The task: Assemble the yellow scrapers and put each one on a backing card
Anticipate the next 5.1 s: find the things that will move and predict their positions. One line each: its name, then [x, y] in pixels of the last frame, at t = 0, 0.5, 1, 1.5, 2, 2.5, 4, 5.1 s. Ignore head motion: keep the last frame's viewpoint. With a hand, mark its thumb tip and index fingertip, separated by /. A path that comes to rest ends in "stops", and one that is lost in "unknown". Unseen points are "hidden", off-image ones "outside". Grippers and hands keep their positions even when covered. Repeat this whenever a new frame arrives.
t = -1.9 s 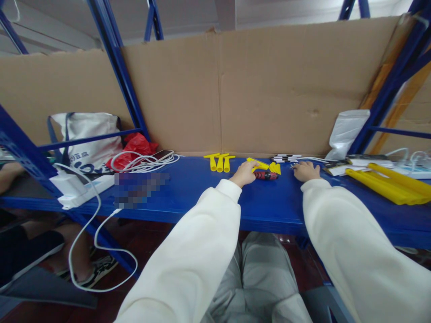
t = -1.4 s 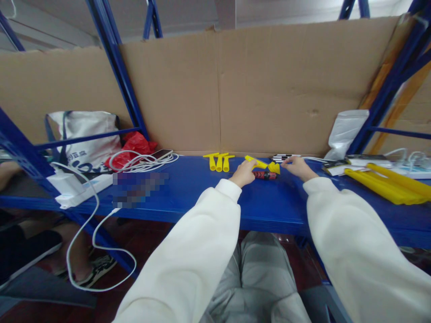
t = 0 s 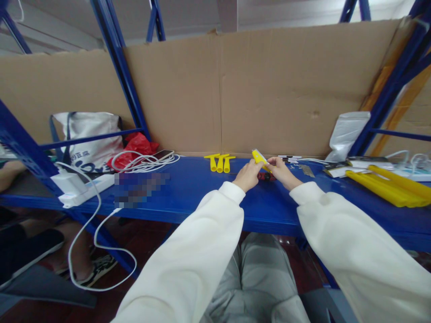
yellow T-shaped scraper: [260, 160] [259, 158] [261, 157] [260, 158] [260, 153] [250, 166] [252, 177] [253, 177]
left hand: [253, 173]/[263, 166] [252, 171]/[263, 165] [252, 175]/[265, 159] [250, 172]/[265, 158] [250, 170]/[267, 154] [254, 169]/[251, 143] [264, 176]/[254, 156] [262, 177]/[254, 157]
right hand: [264, 164]/[268, 162] [264, 163]/[267, 161] [266, 159]/[269, 163] [265, 157]/[269, 162] [267, 155]/[272, 158] [269, 158]/[268, 156] [299, 172]/[294, 171] [292, 171]/[293, 170]

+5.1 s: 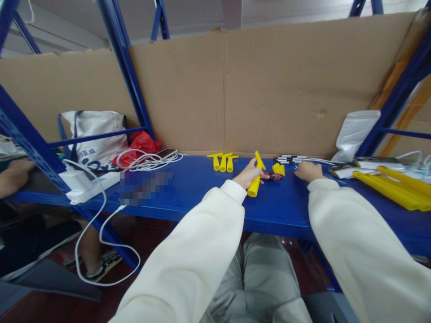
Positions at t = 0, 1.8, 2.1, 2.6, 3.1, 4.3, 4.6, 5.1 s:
left hand: [266, 177]/[258, 156] [266, 177]/[258, 158] [267, 178]/[260, 159] [270, 182]/[269, 160] [271, 182]/[271, 159] [274, 178]/[274, 155] [270, 174]/[266, 156] [257, 169]/[250, 157]
right hand: [297, 172]/[297, 170] [288, 172]/[286, 175] [279, 163]/[277, 161] [269, 161]/[274, 159] [269, 161]/[274, 158] [273, 154]/[271, 160] [269, 159]/[274, 156] [265, 181]/[265, 178]

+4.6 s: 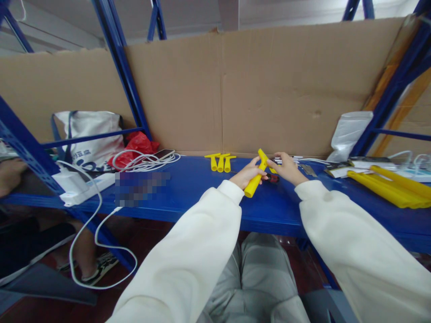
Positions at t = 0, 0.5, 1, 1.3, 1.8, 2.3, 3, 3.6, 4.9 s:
yellow T-shaped scraper: [257, 176] [249, 174] [248, 174] [249, 176] stops
red and black screwdriver: [270, 178] [267, 175] [267, 169] [281, 157] [288, 151] [288, 152] [288, 152] [287, 152] [284, 150]
left hand: [266, 174]/[262, 156] [254, 169]/[247, 157] [254, 170]/[249, 158] [255, 174]/[250, 161] [259, 178]/[253, 163] [260, 176]/[256, 162] [259, 175]/[255, 162] [259, 177]/[252, 162] [255, 176]/[249, 161]
right hand: [265, 159]/[271, 156] [262, 180]/[262, 178] [264, 168]/[271, 165] [282, 145]/[290, 150] [302, 138]/[296, 143] [300, 138]/[296, 143] [302, 138]/[297, 143] [305, 137]/[298, 145] [302, 136]/[305, 148]

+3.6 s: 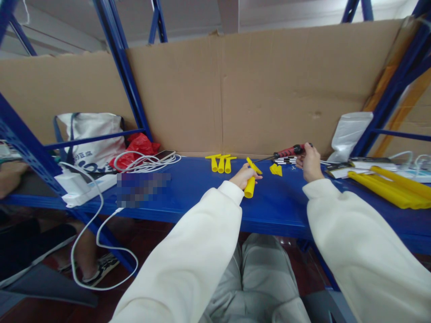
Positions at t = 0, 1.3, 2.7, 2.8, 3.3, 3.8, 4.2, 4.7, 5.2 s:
right hand: [305, 138]/[298, 145] [302, 137]/[305, 149] [300, 138]/[303, 148] [299, 139]/[303, 148] [304, 136]/[301, 147] [302, 139]/[307, 151] [303, 137]/[301, 148] [301, 139]/[305, 150] [301, 137]/[306, 149]

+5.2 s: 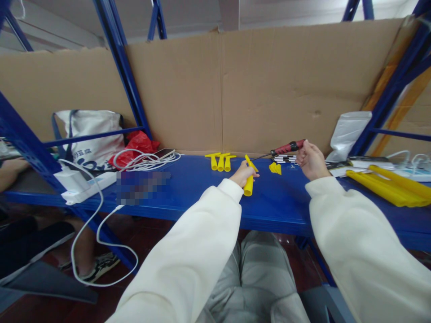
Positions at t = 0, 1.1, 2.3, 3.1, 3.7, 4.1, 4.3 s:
red and black screwdriver: [283, 150] [282, 148] [285, 150] [285, 152] [288, 157] [284, 163] [279, 169]
right hand: [301, 136]/[306, 148] [299, 140]/[301, 144] [302, 142]/[309, 135] [303, 140]/[307, 136] [308, 144]/[312, 141] [300, 152]/[304, 148] [292, 161]/[291, 165]

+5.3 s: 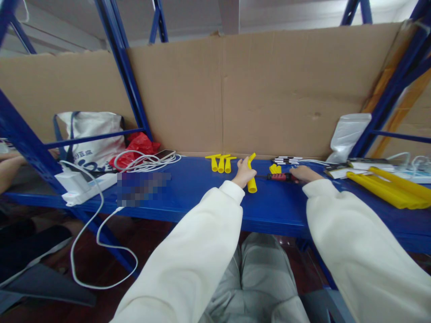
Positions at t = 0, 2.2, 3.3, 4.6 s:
left hand: [255, 174]/[249, 156] [239, 161]/[243, 158] [244, 157]/[245, 153] [250, 156]/[250, 157]

